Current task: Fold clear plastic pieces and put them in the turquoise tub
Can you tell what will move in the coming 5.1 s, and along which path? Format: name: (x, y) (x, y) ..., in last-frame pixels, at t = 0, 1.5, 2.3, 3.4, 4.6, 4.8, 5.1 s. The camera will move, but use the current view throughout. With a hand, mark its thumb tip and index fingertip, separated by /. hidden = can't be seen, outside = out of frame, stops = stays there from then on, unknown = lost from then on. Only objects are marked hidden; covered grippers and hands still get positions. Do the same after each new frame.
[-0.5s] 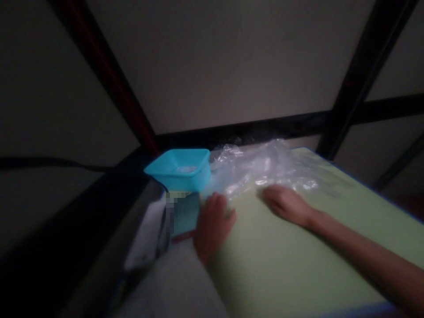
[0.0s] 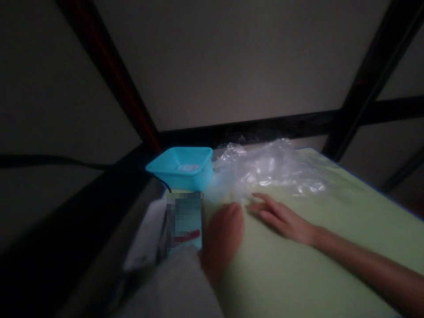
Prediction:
clear plastic sheet: (245, 191) (276, 210) (252, 217) (280, 252) (302, 262) (304, 262) (298, 261)
left hand: (237, 217)/(242, 216) (263, 260)/(268, 265) (265, 259)/(268, 265) (272, 274)/(274, 244) outside/(310, 284) outside/(308, 280) (275, 266)/(276, 232)
right hand: (260, 215)/(250, 197) (289, 183)/(288, 170) (276, 234)/(261, 237) (320, 266)/(307, 265) (270, 237)/(252, 210) (271, 227)/(255, 203) (269, 219)/(256, 197)

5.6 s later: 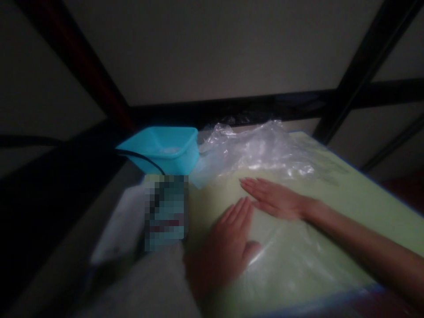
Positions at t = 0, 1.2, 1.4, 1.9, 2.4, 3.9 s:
clear plastic sheet: (282, 243) (273, 238) (275, 241) (274, 241) (277, 241) (278, 238)
left hand: (257, 246)/(255, 212) (252, 241)/(249, 202) (260, 250)/(259, 205) (268, 269)/(264, 221) (267, 268)/(263, 220) (268, 274)/(268, 224)
right hand: (254, 207)/(240, 186) (264, 186)/(255, 171) (259, 206)/(251, 184) (274, 222)/(266, 194) (286, 214)/(278, 186) (313, 253)/(302, 213)

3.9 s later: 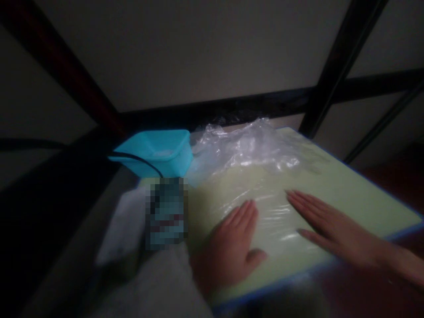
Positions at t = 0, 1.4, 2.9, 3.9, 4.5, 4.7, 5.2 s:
clear plastic sheet: (270, 226) (266, 225) (262, 220) stops
left hand: (263, 259)/(261, 215) (257, 230)/(248, 198) (217, 203)/(220, 199) (249, 231)/(244, 199) (259, 195)/(248, 176) (251, 202)/(243, 182) (240, 215)/(233, 192)
right hand: (302, 236)/(290, 201) (252, 191)/(237, 178) (264, 185)/(264, 187) (253, 183)/(243, 170) (254, 182)/(243, 171) (254, 180)/(243, 170) (262, 178)/(250, 164)

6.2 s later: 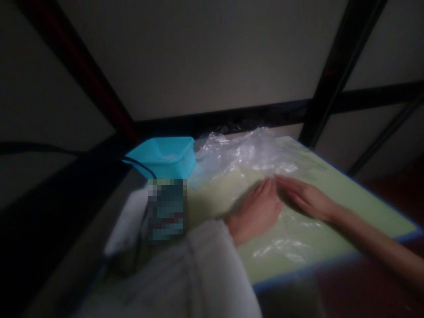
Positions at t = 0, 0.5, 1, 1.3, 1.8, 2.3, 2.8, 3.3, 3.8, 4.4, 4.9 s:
clear plastic sheet: (265, 219) (264, 221) (263, 221) (262, 219) (257, 219) (259, 221) (260, 220) (257, 222) (259, 220) (258, 219) (254, 215)
left hand: (279, 205)/(275, 185) (282, 211)/(272, 188) (263, 220)/(256, 196) (251, 229)/(243, 200) (250, 227)/(243, 197) (298, 251)/(280, 208) (273, 262)/(261, 218) (236, 246)/(226, 208) (238, 237)/(243, 210) (239, 239)/(245, 216) (264, 312)/(272, 255)
right hand: (287, 195)/(273, 180) (278, 204)/(267, 183) (278, 204)/(268, 182) (284, 199)/(273, 178) (282, 256)/(270, 210) (285, 261)/(273, 212) (284, 254)/(272, 212) (295, 246)/(280, 208) (317, 276)/(291, 257) (282, 232)/(283, 239) (268, 216)/(278, 218)

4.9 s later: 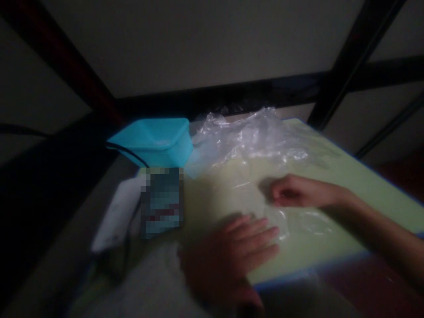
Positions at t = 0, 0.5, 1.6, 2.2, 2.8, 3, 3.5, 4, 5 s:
clear plastic sheet: (260, 207) (263, 204) (263, 207) (253, 209) (254, 210) (254, 210) (254, 212) (256, 214) (255, 218)
left hand: (274, 316)/(280, 250) (276, 315)/(277, 249) (274, 312)/(276, 246) (215, 198)/(218, 192) (208, 197)/(215, 191) (207, 197)/(214, 191) (205, 199)/(215, 188) (210, 204)/(221, 189) (218, 204)/(224, 195)
right hand: (276, 208)/(286, 210) (278, 205)/(281, 202) (274, 186)/(276, 185) (252, 176)/(246, 169) (254, 182)/(247, 172) (254, 181)/(246, 172) (252, 172)/(250, 174) (267, 184)/(247, 170) (258, 202)/(241, 193)

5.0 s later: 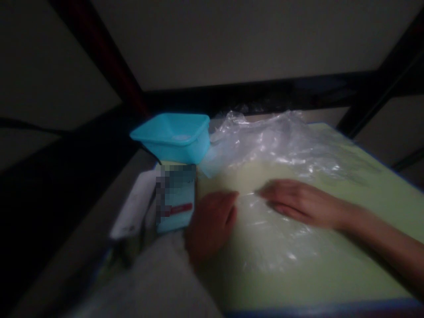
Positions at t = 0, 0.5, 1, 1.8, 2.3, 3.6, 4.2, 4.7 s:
clear plastic sheet: (272, 228) (268, 227) (269, 227) (274, 226) (271, 214) (280, 210) (281, 210) (284, 212)
left hand: (232, 207)/(238, 198) (251, 227)/(249, 198) (259, 236)/(252, 199) (234, 209)/(236, 190) (229, 206)/(230, 184) (254, 246)/(260, 207) unknown
right hand: (277, 211)/(258, 199) (266, 219)/(255, 185) (263, 225)/(255, 189) (288, 192)/(270, 186) (283, 190)/(265, 179) (299, 159)/(302, 163) (296, 162)/(302, 166) (292, 171)/(285, 176)

